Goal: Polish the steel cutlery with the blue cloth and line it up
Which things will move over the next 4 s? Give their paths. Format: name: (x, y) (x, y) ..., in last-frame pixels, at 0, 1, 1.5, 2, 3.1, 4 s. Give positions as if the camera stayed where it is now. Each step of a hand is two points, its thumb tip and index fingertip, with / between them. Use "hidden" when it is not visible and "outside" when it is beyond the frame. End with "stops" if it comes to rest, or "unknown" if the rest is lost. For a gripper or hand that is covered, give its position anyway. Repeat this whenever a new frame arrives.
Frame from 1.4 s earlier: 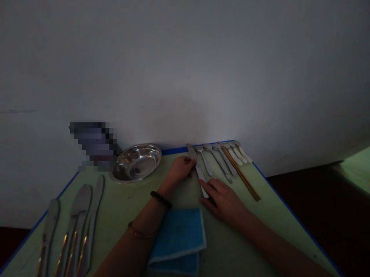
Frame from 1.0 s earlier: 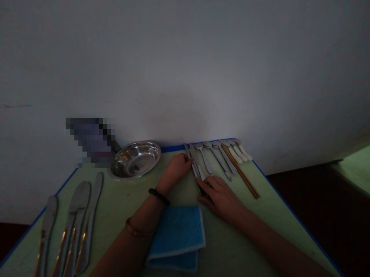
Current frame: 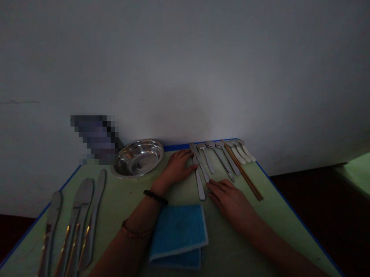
steel table knife: (198, 175) (195, 176) (192, 177) (191, 185) (199, 178) (202, 170)
left hand: (197, 165)/(195, 154) (194, 171)/(188, 151) (184, 175)/(192, 174) (186, 181)/(189, 181) (201, 177)/(201, 180) (197, 157)/(192, 163)
right hand: (210, 195)/(206, 184) (207, 194)/(204, 187) (204, 195)/(203, 190) (205, 195)/(208, 196) (208, 189)/(208, 192) (208, 184)/(211, 188)

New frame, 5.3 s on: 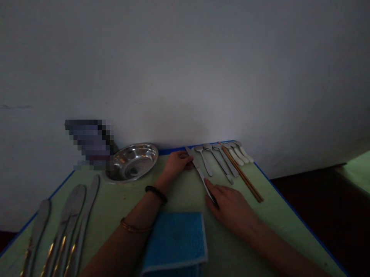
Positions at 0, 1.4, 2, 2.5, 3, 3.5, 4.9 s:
steel table knife: (34, 240) (34, 240) (34, 240) (34, 240) (34, 240) (34, 240) (17, 248)
blue cloth: (176, 243) (176, 243) (176, 243) (176, 243) (153, 224) (152, 215) (150, 218)
left hand: (194, 156)/(192, 153) (192, 157)/(194, 150) (191, 158)/(193, 152) (187, 162)/(190, 157) (92, 220)/(77, 206) (77, 234)/(79, 209) (22, 251)/(28, 249)
right hand: (208, 196)/(204, 179) (203, 197)/(204, 179) (205, 200)/(208, 174) (204, 198)/(204, 177) (152, 240)/(154, 208) (144, 239)/(150, 202) (146, 250)/(151, 208)

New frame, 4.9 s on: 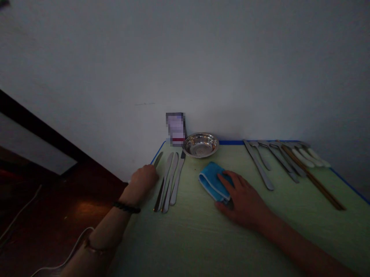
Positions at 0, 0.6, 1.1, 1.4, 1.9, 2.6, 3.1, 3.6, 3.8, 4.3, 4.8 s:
steel table knife: (149, 176) (210, 192) (200, 186) (220, 197) (231, 196) (227, 187) (230, 186) (227, 187) (234, 190) (226, 180) (233, 183)
blue cloth: (217, 184) (247, 166) (255, 166) (230, 177) (239, 174) (226, 172) (231, 165) (224, 170) (237, 165) (224, 167) (235, 166)
left hand: (153, 177)/(153, 178) (217, 176)/(216, 178) (206, 173)/(207, 177) (224, 196)/(227, 199) (230, 198)/(235, 209) (231, 193)/(234, 190) (233, 197)/(235, 195) (231, 193)/(232, 191) (232, 206)/(234, 197) (228, 187)/(229, 182) (231, 201)/(235, 186)
right hand: (219, 200)/(219, 176) (261, 175)/(253, 173) (278, 163)/(270, 157) (260, 176)/(245, 178) (250, 172)/(247, 171) (235, 165)/(232, 166) (242, 155)/(237, 159) (237, 160)/(232, 161) (248, 155)/(244, 157) (236, 162)/(232, 161) (249, 153)/(242, 155)

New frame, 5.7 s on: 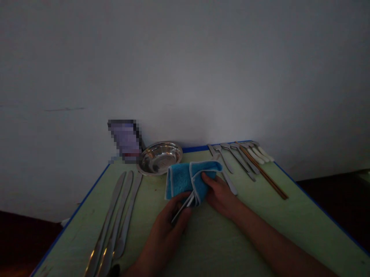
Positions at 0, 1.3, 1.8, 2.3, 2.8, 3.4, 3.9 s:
steel table knife: (193, 195) (200, 199) (192, 196) (202, 206) (197, 193) (196, 192) (197, 198)
blue cloth: (191, 181) (200, 173) (193, 180) (199, 181) (201, 174) (202, 171) (193, 182)
left hand: (190, 208)/(191, 196) (189, 230)/(200, 223) (186, 213)/(192, 216) (191, 256)/(204, 260) (188, 206)/(189, 200) (183, 200)/(197, 206) (199, 216)/(196, 225)
right hand: (203, 174)/(198, 174) (210, 165)/(209, 165) (201, 176)/(198, 172) (208, 168)/(205, 169) (210, 166)/(208, 163) (213, 163)/(208, 160) (204, 172)/(201, 174)

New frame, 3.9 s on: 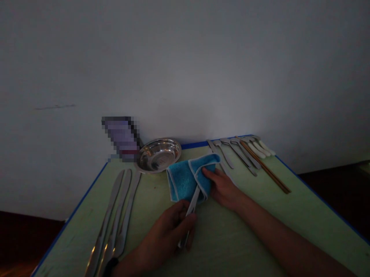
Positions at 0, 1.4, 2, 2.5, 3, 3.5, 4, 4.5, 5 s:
steel table knife: (197, 194) (200, 190) (197, 190) (198, 191) (199, 193) (198, 194) (192, 193) (189, 199) (190, 205)
blue cloth: (191, 178) (202, 169) (199, 170) (198, 172) (198, 172) (197, 174) (197, 175) (190, 183) (191, 183)
left hand: (198, 213)/(196, 221) (190, 210)/(200, 221) (198, 213)/(200, 217) (193, 205)/(199, 204) (202, 244)/(204, 216) (198, 218)/(203, 210) (186, 198)/(185, 214) (190, 203)/(187, 226) (195, 216)/(201, 219)
right hand: (203, 168)/(200, 170) (217, 156)/(209, 157) (210, 159)/(204, 159) (209, 160)/(202, 160) (209, 160)/(201, 161) (207, 161)/(201, 162) (215, 155)/(203, 160) (199, 174)/(192, 174) (201, 172)/(196, 173)

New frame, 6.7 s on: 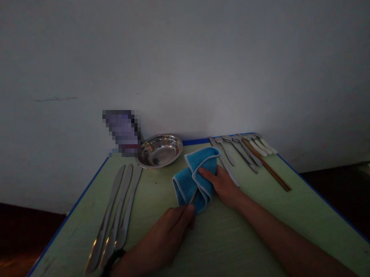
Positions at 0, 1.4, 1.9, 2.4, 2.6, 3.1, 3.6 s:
steel table knife: (193, 198) (200, 195) (200, 189) (200, 198) (199, 191) (201, 191) (202, 200)
blue cloth: (196, 179) (203, 171) (203, 171) (199, 180) (202, 175) (203, 173) (209, 181)
left hand: (192, 209)/(194, 227) (200, 217)/(204, 214) (193, 215)/(199, 202) (200, 224)/(208, 224) (190, 215)/(199, 214) (198, 219)/(205, 223) (198, 221)/(206, 227)
right hand: (200, 170)/(197, 170) (213, 157)/(207, 157) (211, 158)/(206, 156) (211, 157)/(202, 163) (222, 153)/(207, 161) (221, 153)/(209, 161) (214, 156)/(212, 169)

